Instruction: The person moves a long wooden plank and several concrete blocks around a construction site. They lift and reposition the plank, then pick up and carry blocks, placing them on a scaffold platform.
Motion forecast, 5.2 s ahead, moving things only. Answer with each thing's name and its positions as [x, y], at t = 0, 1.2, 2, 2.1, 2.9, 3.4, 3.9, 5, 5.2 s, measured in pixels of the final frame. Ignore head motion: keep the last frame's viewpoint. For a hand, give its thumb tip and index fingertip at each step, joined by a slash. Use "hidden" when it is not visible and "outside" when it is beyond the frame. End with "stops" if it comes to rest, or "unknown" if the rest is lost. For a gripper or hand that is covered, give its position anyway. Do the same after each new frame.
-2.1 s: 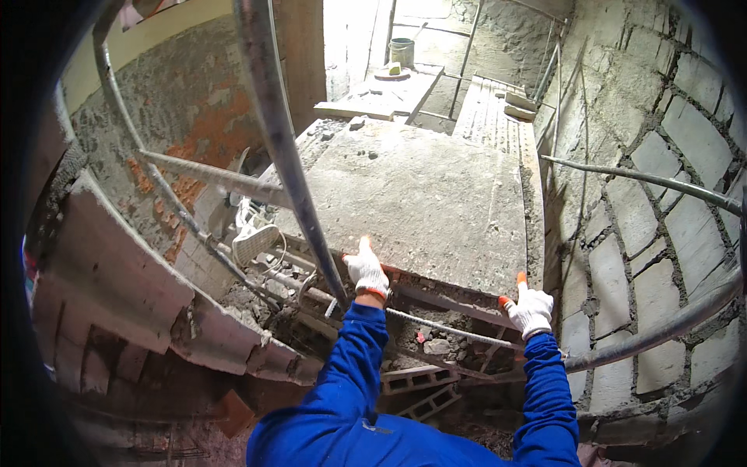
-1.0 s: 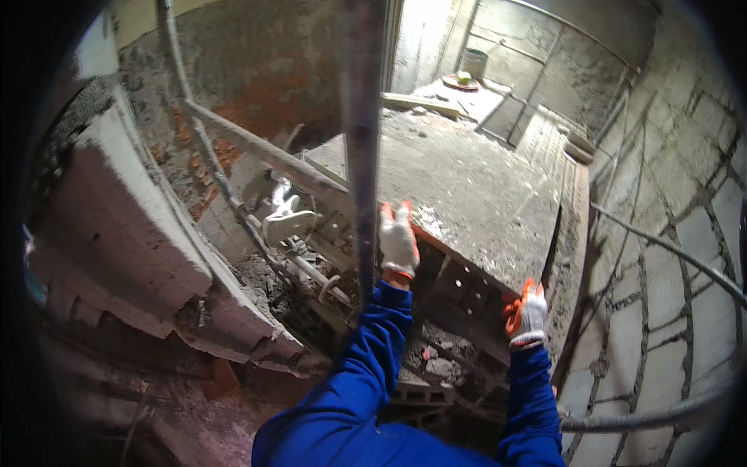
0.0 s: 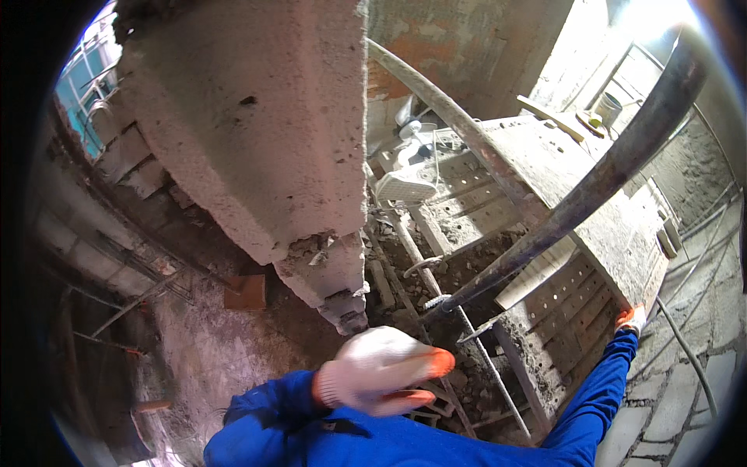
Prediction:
gray rectangular board: [578, 198] [568, 200] [554, 168] stops
long perforated scaffold plank: [578, 309] [578, 309] [578, 309] [578, 309] [578, 309] [578, 309] [578, 309] [618, 306] [618, 304]
left hand: [425, 395]/[440, 366] [427, 157]/[417, 151] [437, 187]/[431, 176] [443, 189]/[434, 178] [457, 181]/[451, 184] [448, 332]/[452, 323] [472, 318]/[463, 313] [461, 323]/[458, 315] [464, 321]/[462, 315]
right hand: [642, 303]/[627, 303] [630, 310]/[622, 308] [558, 235]/[549, 243] [555, 225]/[546, 234] [577, 464]/[588, 451] [534, 457]/[553, 451] [527, 443]/[547, 441] [528, 447]/[543, 440] [533, 443]/[544, 436]

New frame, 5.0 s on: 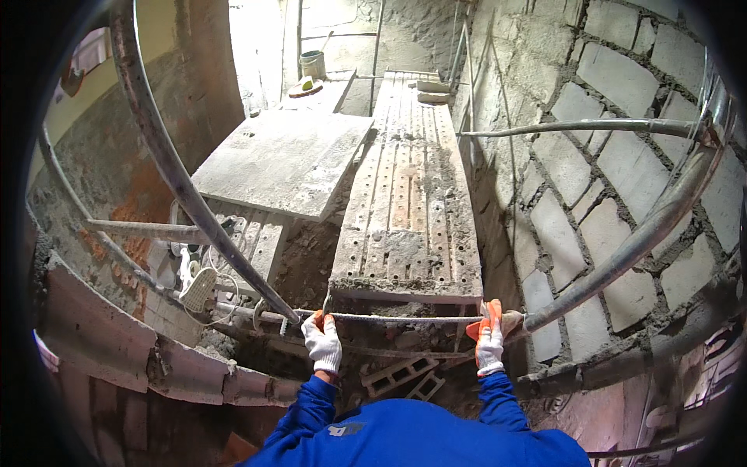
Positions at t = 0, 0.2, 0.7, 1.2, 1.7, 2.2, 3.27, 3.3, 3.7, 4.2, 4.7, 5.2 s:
long perforated scaffold plank: [409, 181] [410, 179] [414, 181] [416, 184] [417, 179] [417, 182] [423, 198] [423, 199] [424, 196] [426, 184] [423, 160] [447, 164]
left hand: [326, 317]/[320, 314] [328, 313]/[324, 312] [336, 306]/[331, 309] [343, 312]/[338, 314] [343, 311]/[339, 315] [342, 308]/[337, 316] [343, 310]/[342, 312] [344, 311]/[343, 311] [345, 306]/[342, 309] [349, 287]/[346, 295] [334, 275]/[332, 280] [372, 295]/[370, 299]
right hand: [486, 319]/[490, 304] [486, 314]/[488, 301] [496, 308]/[496, 298] [502, 306]/[500, 298] [502, 308]/[501, 298] [502, 308]/[499, 300] [507, 310]/[504, 298] [506, 310]/[504, 297] [505, 306]/[504, 296] [515, 286]/[512, 279] [530, 262]/[522, 254] [565, 227]/[557, 218]

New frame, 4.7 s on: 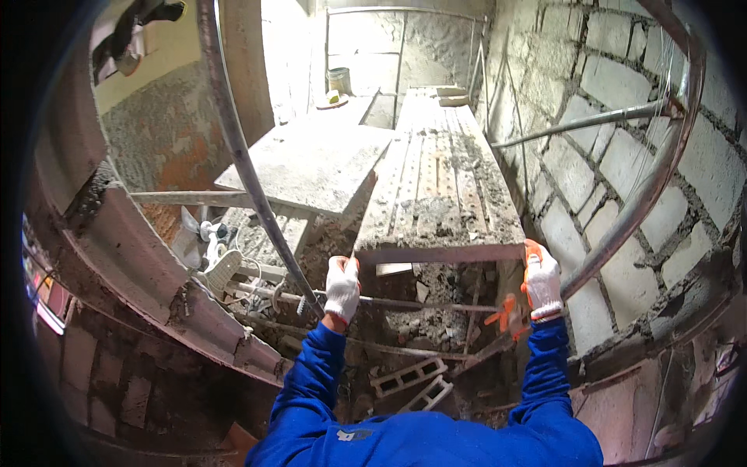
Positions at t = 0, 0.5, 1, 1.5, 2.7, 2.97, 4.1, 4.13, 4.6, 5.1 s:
long perforated scaffold plank: [439, 167] [457, 171] [455, 166] [457, 170] [447, 165] [444, 165] [438, 176] [436, 175] [422, 163] [410, 174]
left hand: [353, 259]/[351, 264] [387, 282]/[385, 287] [419, 304]/[418, 303] [424, 308]/[424, 301] [405, 289]/[412, 310] [402, 290]/[411, 313] [406, 309]/[410, 322] [406, 308]/[410, 321] [409, 305]/[416, 312] [399, 315]/[402, 322]
right hand: [532, 251]/[525, 245] [559, 213]/[553, 207] [554, 190]/[548, 180] [556, 193]/[550, 183] [531, 171]/[527, 161] [525, 184]/[519, 170] [520, 204]/[513, 183] [517, 202]/[511, 180] [480, 187]/[484, 178] [434, 219]/[426, 190]

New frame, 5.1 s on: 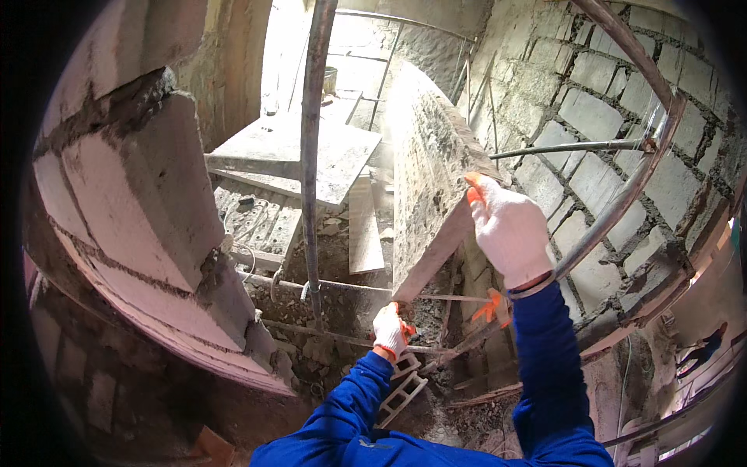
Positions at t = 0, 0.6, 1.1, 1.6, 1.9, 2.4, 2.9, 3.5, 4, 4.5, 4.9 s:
long perforated scaffold plank: [430, 169] [426, 180] [437, 213] [417, 261] [408, 289] [402, 287] [426, 312] [513, 434] [516, 416] [541, 444] [539, 408]
left hand: [393, 304]/[396, 311] [396, 309]/[400, 313] [394, 325]/[402, 331] [392, 395]/[405, 397] [400, 405]/[412, 409] [412, 416]/[421, 424] [417, 429]/[432, 431] outside outside [437, 427]/[437, 420] [529, 292]/[555, 215]
right hand: [476, 201]/[472, 177] [450, 220]/[447, 192] [448, 340]/[455, 319] [401, 445]/[417, 448] outside outside outside unknown

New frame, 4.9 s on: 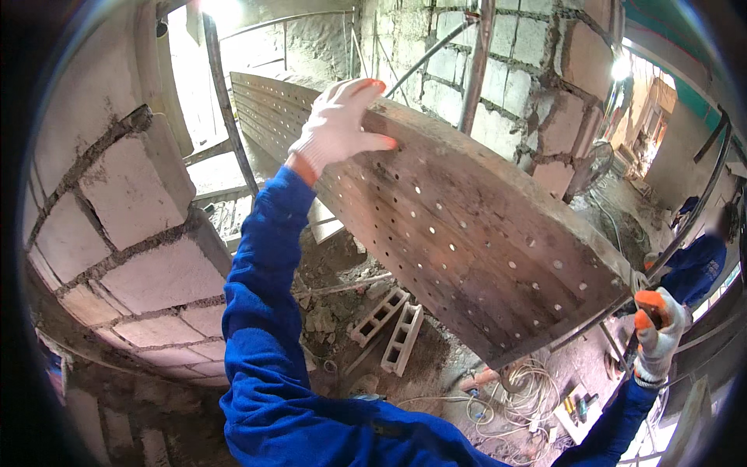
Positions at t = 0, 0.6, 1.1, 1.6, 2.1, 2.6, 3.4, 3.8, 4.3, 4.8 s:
long perforated scaffold plank: [426, 204] [379, 171] [339, 142] [338, 148] [352, 155] [354, 159] [400, 209] [410, 216] [408, 233] [450, 226]
left hand: [388, 141]/[379, 88] [423, 143]/[420, 112] [427, 148]/[421, 111] [411, 156]/[393, 112] [331, 197]/[329, 204] [357, 226]/[381, 233] [419, 318]/[445, 321] [440, 336]/[463, 343] [321, 238]/[351, 249] [329, 212]/[354, 213]
right hand: [638, 321]/[644, 306] [671, 294]/[681, 275] [465, 170]/[482, 110] [473, 164]/[482, 118] [471, 158]/[482, 115] [446, 150]/[461, 108] [581, 299]/[603, 235] [592, 325]/[625, 269] [595, 318]/[623, 276] [594, 346]/[622, 294]

